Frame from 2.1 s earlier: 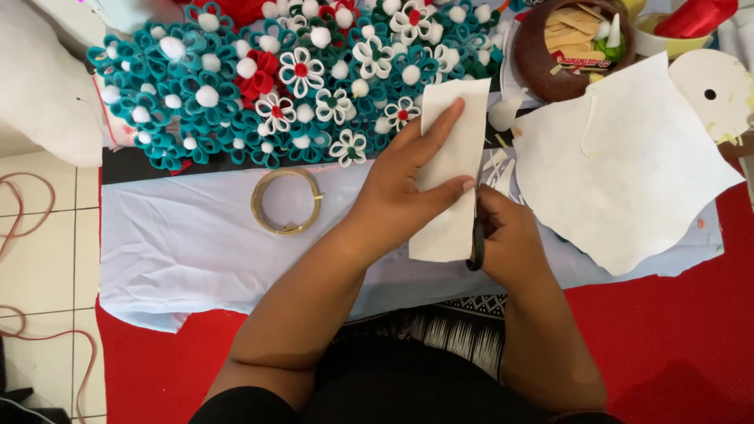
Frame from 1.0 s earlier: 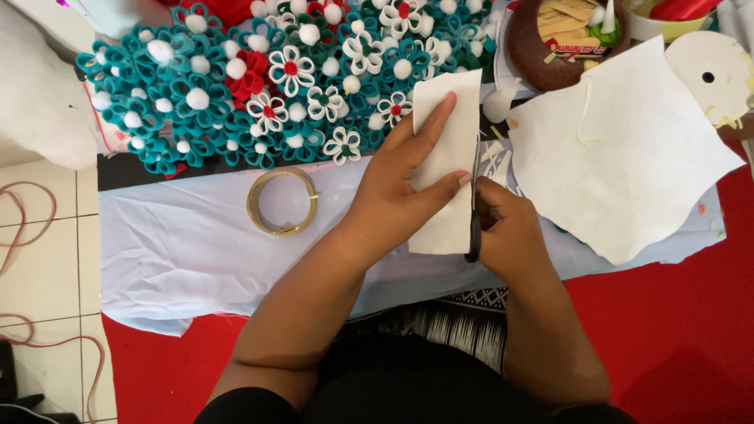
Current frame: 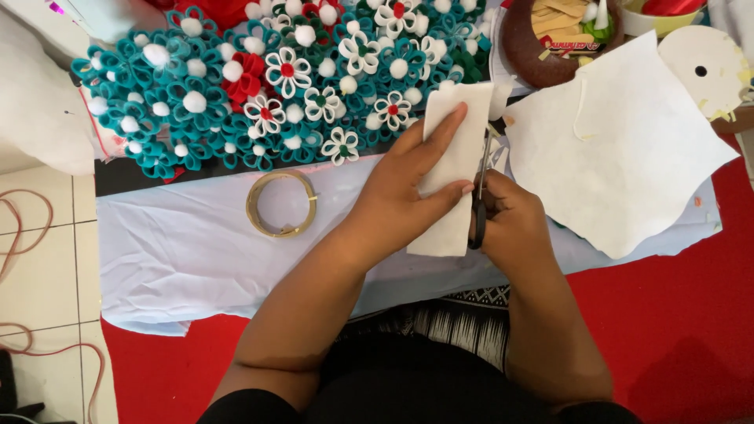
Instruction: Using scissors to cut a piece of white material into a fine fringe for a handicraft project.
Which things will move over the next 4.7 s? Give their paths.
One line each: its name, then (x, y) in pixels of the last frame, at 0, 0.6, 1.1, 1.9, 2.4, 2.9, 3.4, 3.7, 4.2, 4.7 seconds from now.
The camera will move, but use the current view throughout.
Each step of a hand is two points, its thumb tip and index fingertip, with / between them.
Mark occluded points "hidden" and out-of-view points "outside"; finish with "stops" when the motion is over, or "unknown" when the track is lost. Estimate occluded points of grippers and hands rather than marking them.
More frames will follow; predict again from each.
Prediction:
rectangular white felt piece: (450, 168) (457, 176) (457, 174) (464, 185) (461, 185) (470, 193) (424, 122) (418, 122) (425, 127) (387, 146)
black-handled scissors: (482, 188) (485, 186) (485, 185) (491, 195) (489, 194) (504, 186) (530, 177) (523, 176) (544, 173) (537, 182)
left hand: (465, 183)/(460, 107) (471, 191)/(472, 116) (471, 190)/(468, 114) (479, 199)/(482, 124) (477, 198)/(480, 125) (480, 212)/(492, 136) (418, 144)/(401, 77) (410, 140)/(393, 76) (383, 127)/(357, 73) (396, 146)/(325, 48)
right hand: (460, 206)/(458, 201) (461, 205)/(460, 191) (461, 201)/(461, 193) (471, 199)/(469, 182) (467, 199)/(468, 174) (480, 204)/(481, 176) (503, 181)/(503, 161) (471, 180)/(495, 167) (488, 168)/(518, 166) (482, 184)/(506, 168)

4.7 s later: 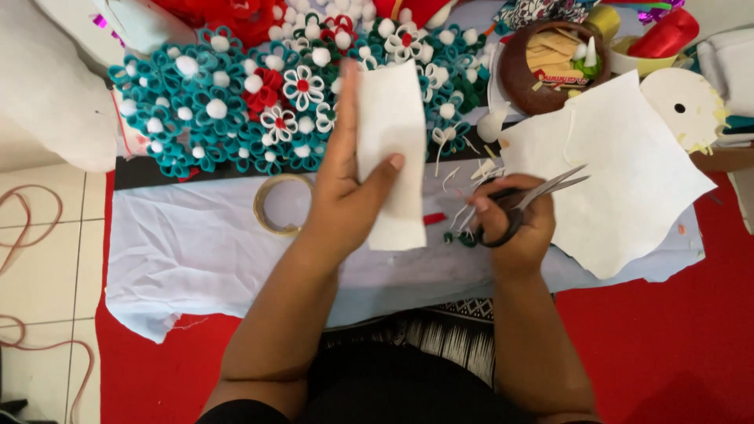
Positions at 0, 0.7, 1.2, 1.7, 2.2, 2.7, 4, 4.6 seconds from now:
rectangular white felt piece: (391, 155) (363, 270) (390, 203) (399, 185) stops
black-handled scissors: (527, 199) (448, 220) (519, 208) (478, 174) (464, 173) (462, 183) (430, 192) (413, 180)
left hand: (399, 156)/(343, 67) (355, 273)/(366, 193) (322, 224)/(298, 158) (420, 212)/(405, 137) (398, 186)/(394, 148) (391, 177)/(368, 128) (401, 194)/(413, 187) (406, 198)/(407, 186)
right hand: (476, 198)/(499, 185) (405, 239)/(436, 195) (455, 214)/(508, 189) (428, 178)/(476, 154) (424, 180)/(458, 159) (423, 186)/(454, 164) (389, 208)/(419, 153) (408, 201)/(436, 144)

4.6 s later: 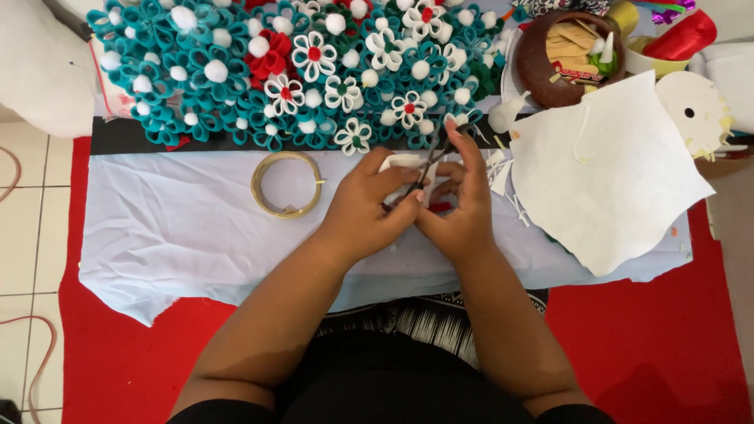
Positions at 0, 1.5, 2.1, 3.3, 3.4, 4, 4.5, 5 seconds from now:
rectangular white felt piece: (406, 174) (392, 160) (396, 162) (389, 159) (384, 153) (375, 153) stops
black-handled scissors: (425, 172) (413, 153) (415, 153) (408, 149) (401, 142) (390, 138) (392, 141) (390, 144)
thin white felt scrap: hidden hidden hidden (564, 45) (537, 131) hidden hidden hidden
left hand: (417, 191)/(418, 177) (399, 169)/(415, 165) (403, 171)/(418, 164) (398, 170)/(412, 164) (396, 165)/(403, 154) (383, 159)/(387, 151) (385, 163)/(393, 153) (385, 163)/(393, 155)
right hand: (416, 193)/(454, 134) (500, 65)/(491, 63) (517, 69)/(500, 77) (581, 64)/(550, 55) (496, 132)/(488, 117) (469, 96)/(466, 80) (491, 84)/(488, 72) (475, 91)/(474, 82)

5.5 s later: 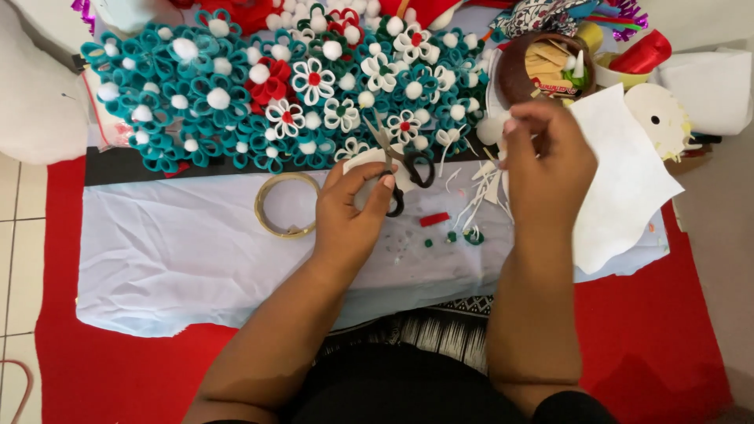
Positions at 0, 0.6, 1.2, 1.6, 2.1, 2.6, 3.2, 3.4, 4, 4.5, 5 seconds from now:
rectangular white felt piece: (377, 168) (391, 171) (374, 155) (364, 158) (373, 165) (378, 162) (382, 165) (378, 165) (384, 170) (394, 176) (396, 178)
black-handled scissors: (391, 155) (428, 189) (457, 180) (421, 208) (424, 206) (422, 219) (426, 212) (423, 207) (431, 213) (432, 206) (432, 203)
left hand: (389, 176)/(392, 167) (400, 182)/(404, 166) (356, 168)/(376, 152) (366, 163)/(365, 148) (382, 173)/(369, 140) (392, 179)/(373, 141) (396, 185)/(370, 140) (395, 185)/(369, 139) (401, 190)/(377, 143) (411, 195)/(392, 147) (413, 199)/(395, 150)
right hand: (513, 123)/(514, 112) (417, 194)/(438, 155) (439, 195)/(449, 163) (410, 230)/(411, 201) (414, 228)/(415, 204) (414, 243)/(415, 220) (418, 234)/(417, 210) (417, 233)/(417, 209) (424, 234)/(418, 212) (420, 227)/(420, 200) (418, 224)/(429, 167)

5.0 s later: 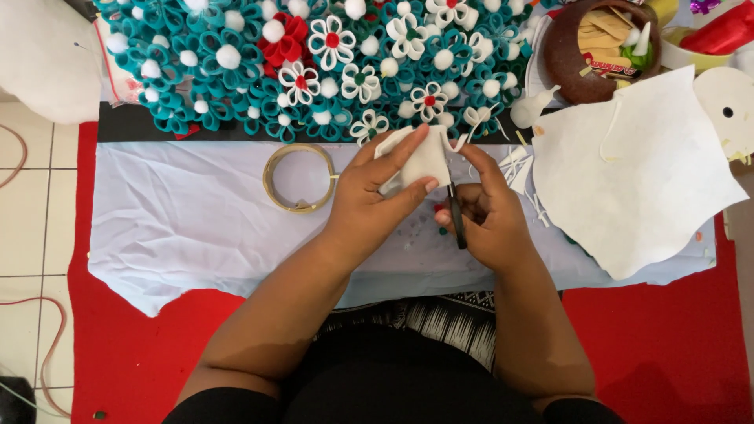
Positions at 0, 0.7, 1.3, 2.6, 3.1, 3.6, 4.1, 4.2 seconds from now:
rectangular white felt piece: (415, 159) (419, 159) (432, 165) (438, 178) (436, 173) (415, 151) (422, 156) (422, 156)
black-handled scissors: (452, 190) (467, 182) (494, 210) (472, 208) (484, 193) (459, 216) stops
left hand: (431, 185)/(417, 128) (436, 183)/(425, 127) (435, 181)/(439, 134) (454, 202)/(451, 146) (447, 195)/(450, 141) (425, 173)/(414, 116) (433, 179)/(423, 121) (433, 179)/(423, 121)
right hand: (436, 211)/(453, 149) (450, 202)/(469, 145) (471, 219)/(474, 189) (451, 219)/(453, 206) (461, 208)/(469, 194) (442, 241)/(447, 216) (438, 236)/(440, 215) (438, 236)/(440, 214)

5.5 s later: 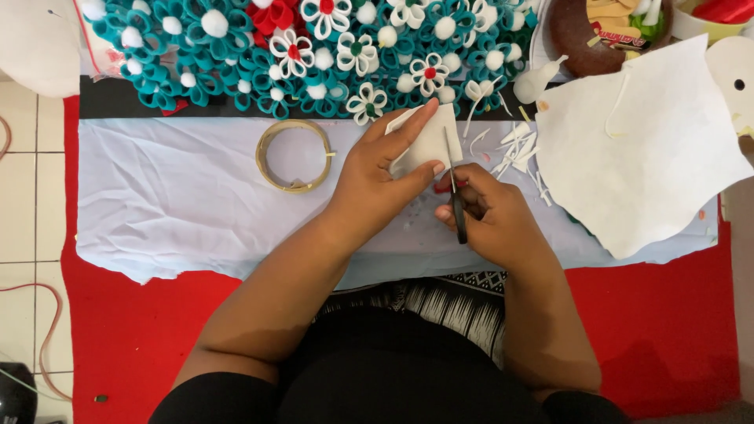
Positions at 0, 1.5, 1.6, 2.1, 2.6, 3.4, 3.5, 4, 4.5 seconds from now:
rectangular white felt piece: (425, 139) (408, 131) (402, 124) (433, 167) (438, 166) (382, 112) (382, 115) (388, 113) (403, 124)
black-handled scissors: (454, 187) (458, 188) (451, 190) (507, 162) (521, 160) (439, 181) (433, 186) (441, 184) (445, 185)
left hand: (436, 165)/(428, 101) (419, 144)/(425, 95) (410, 140)/(408, 91) (448, 179)/(436, 85) (437, 164)/(459, 148) (393, 131)/(387, 96) (395, 133)/(390, 95) (399, 135)/(379, 74) (415, 147)/(400, 81)
right hand: (437, 208)/(441, 186) (439, 206)/(452, 177) (436, 211)/(448, 186) (452, 171)/(507, 139) (464, 159)/(528, 135) (418, 206)/(442, 173) (415, 209)/(438, 179) (424, 204)/(442, 177) (428, 201)/(447, 173)

